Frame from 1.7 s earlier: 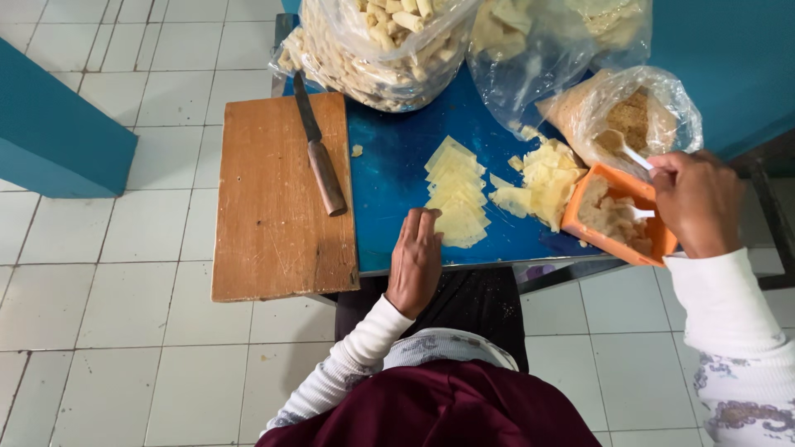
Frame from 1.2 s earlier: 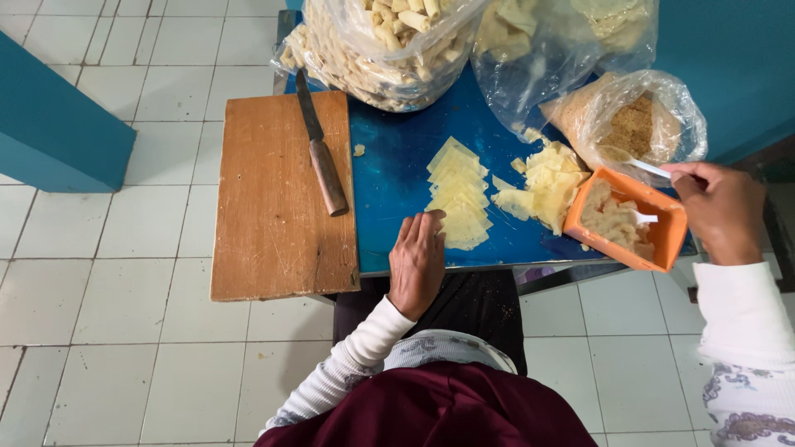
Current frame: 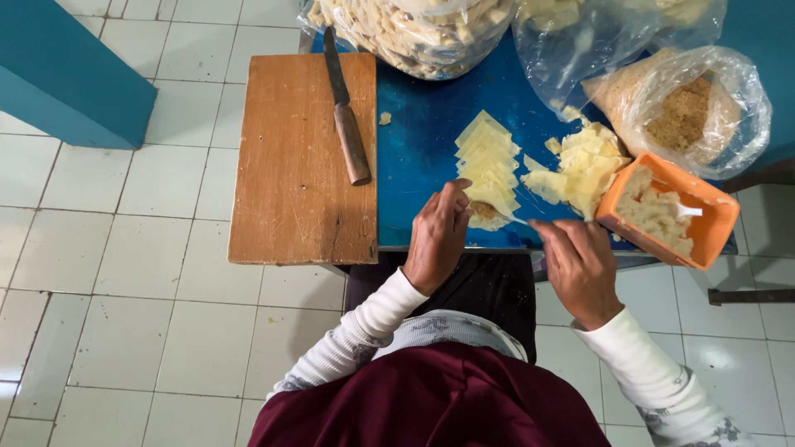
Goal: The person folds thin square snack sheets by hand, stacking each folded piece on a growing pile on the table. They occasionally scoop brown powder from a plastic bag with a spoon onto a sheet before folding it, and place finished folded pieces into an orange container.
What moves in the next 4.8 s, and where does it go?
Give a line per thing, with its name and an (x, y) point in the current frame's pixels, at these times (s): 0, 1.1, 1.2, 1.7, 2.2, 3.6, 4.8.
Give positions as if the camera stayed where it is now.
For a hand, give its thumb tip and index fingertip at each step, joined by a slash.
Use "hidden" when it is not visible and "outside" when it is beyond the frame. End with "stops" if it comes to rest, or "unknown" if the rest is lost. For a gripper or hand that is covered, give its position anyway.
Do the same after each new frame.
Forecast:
white plastic spoon: (504, 216) (674, 151) (674, 151) (674, 151) (674, 151) (674, 151) hidden
thin yellow pastry sheet: (488, 214) (488, 214) (488, 214) (481, 216) (484, 209) (479, 195) hidden
left hand: (468, 209)/(466, 190) (470, 217)/(471, 193) (469, 219)/(471, 195) (470, 229)/(473, 205) (467, 201)/(470, 199) (461, 194)/(464, 188) (461, 240)/(464, 218)
right hand: (547, 235)/(536, 221) (508, 250)/(503, 237) (495, 256)/(492, 235) (484, 232)/(491, 210) (494, 208)/(496, 199) (482, 199)/(479, 185) outside

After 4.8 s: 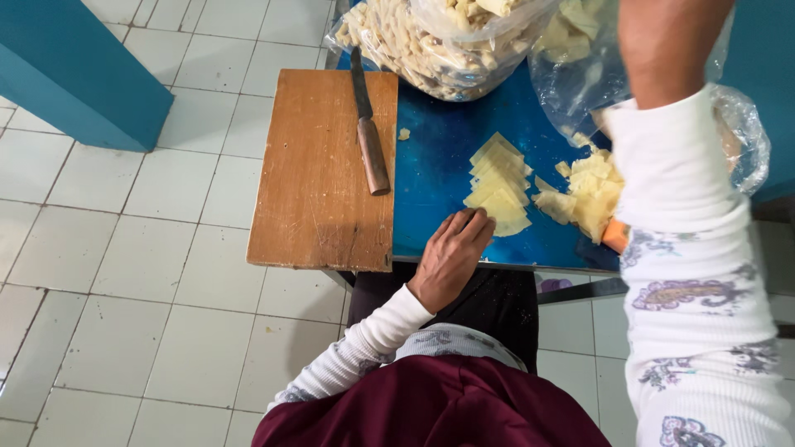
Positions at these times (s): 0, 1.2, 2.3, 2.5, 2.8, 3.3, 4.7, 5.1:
white plastic spoon: hidden (691, 180) (538, 218) (534, 220) (532, 222) (734, 166) (679, 177) (679, 177)
left hand: (486, 242)/(491, 220) (487, 221)/(484, 203) (497, 220)/(491, 202) (497, 216)/(492, 197) (500, 216)/(497, 197) (503, 241)/(503, 212) (502, 219)/(508, 217) (506, 231)/(505, 223)
right hand: outside (728, 193)/(726, 193) (565, 223)/(565, 219) (570, 225)/(564, 224) (574, 231)/(567, 227) (763, 190)/(753, 187) (525, 223)/(527, 216) (516, 231)/(518, 225)

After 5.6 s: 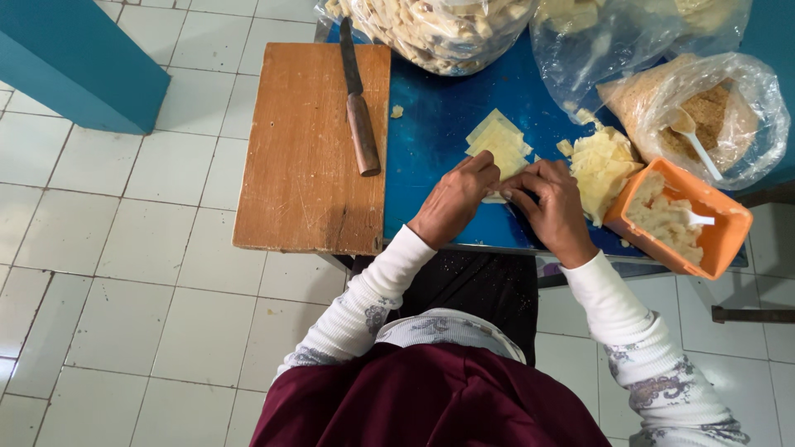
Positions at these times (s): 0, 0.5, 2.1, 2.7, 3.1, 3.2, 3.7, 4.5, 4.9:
white plastic spoon: (693, 140) (693, 140) (693, 140) (685, 142) (699, 145) (690, 152) (707, 152) (569, 163) (521, 180)
left hand: (487, 188)/(489, 186) (480, 190)/(483, 186) (487, 228)/(493, 193) (494, 231)/(502, 198) (497, 230)/(503, 197) (497, 229)/(503, 197) (487, 208)/(488, 191) (475, 194)/(466, 184) (473, 184)/(472, 174)
right hand: (504, 192)/(504, 184) (496, 195)/(496, 185) outside (695, 146)/(700, 155) (719, 149)/(716, 155) (716, 154)/(711, 160) (722, 154)/(717, 149) (599, 174)/(588, 164) (545, 185)/(537, 179)

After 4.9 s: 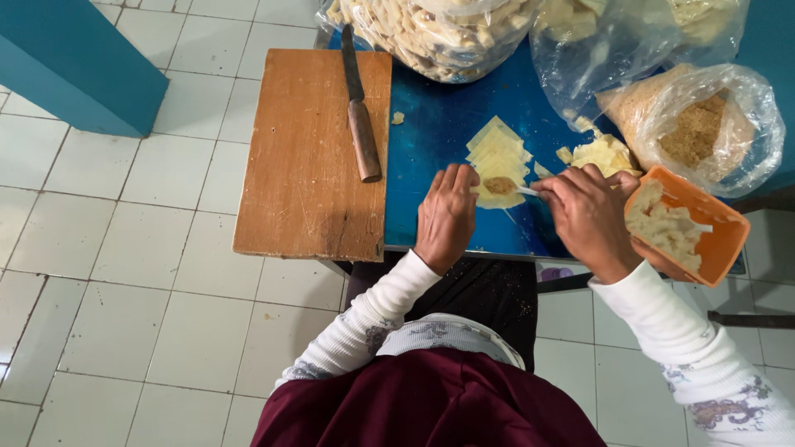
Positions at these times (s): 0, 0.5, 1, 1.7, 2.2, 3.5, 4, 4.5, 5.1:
white plastic spoon: (520, 189) (518, 193) (734, 149) (691, 153) stops
thin yellow pastry sheet: (498, 190) (498, 190) (498, 190) (497, 197) (499, 193) (496, 186) (496, 186) (485, 165) (483, 161)
left hand: (472, 192)/(471, 183) (483, 191)/(484, 177) (488, 210)/(487, 182) (489, 214)/(488, 183) (491, 211)/(490, 191) (488, 184)/(488, 182) (486, 186)/(487, 182) (479, 213)/(483, 190) (481, 225)/(485, 195)
right hand: (545, 194)/(537, 188) (557, 208)/(546, 201) (734, 177)/(723, 167) (514, 215)/(516, 194) (508, 193)/(508, 189) (497, 185)/(500, 178) (501, 190)/(498, 180) (513, 171)/(490, 140) (490, 156)/(487, 142)

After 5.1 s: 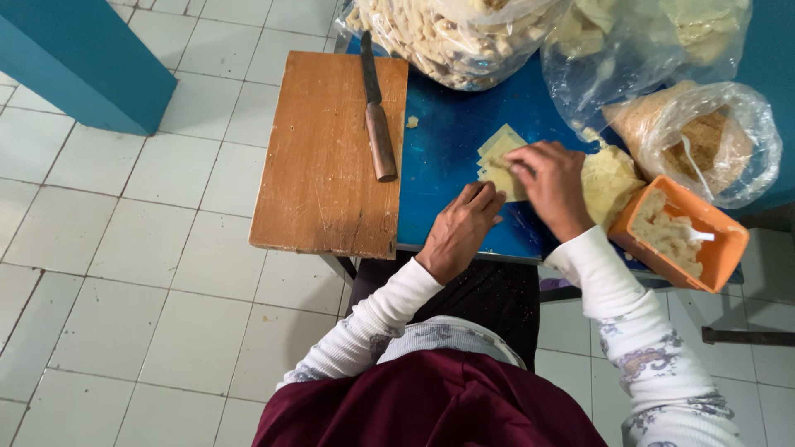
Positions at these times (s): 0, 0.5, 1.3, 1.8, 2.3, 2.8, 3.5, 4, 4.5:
white plastic spoon: (693, 161) (702, 161) (716, 160) (710, 171) (601, 166) (549, 189) (758, 160) (711, 162) (711, 162)
left hand: (499, 223)/(504, 194) (503, 226)/(509, 195) (502, 189)/(490, 175) (501, 185)/(493, 175) (501, 186)/(502, 178) (510, 183)/(514, 165) (517, 195)/(523, 172) (520, 192)/(523, 169) (522, 205)/(524, 175)

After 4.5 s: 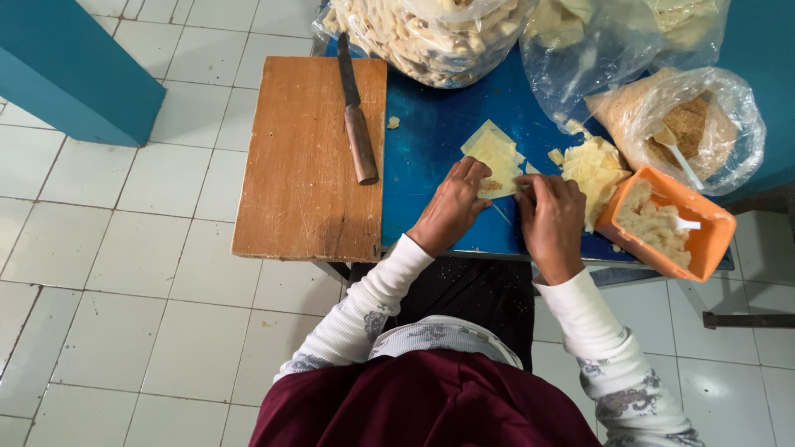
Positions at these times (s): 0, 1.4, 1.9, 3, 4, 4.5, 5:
thin yellow pastry sheet: (498, 181) (495, 181) (490, 186) (499, 184) (485, 151) (486, 130) hidden
left hand: (489, 204)/(488, 173) (482, 185)/(487, 179) (481, 186)/(487, 176) (484, 173)/(490, 172) (485, 206)/(488, 178) (485, 193)/(486, 164) (481, 188)/(478, 165)
right hand: (518, 194)/(519, 182) (501, 183)/(497, 176) (497, 189)/(497, 178) (498, 183)/(504, 172) (517, 160)/(486, 132) (499, 145)/(487, 112) outside

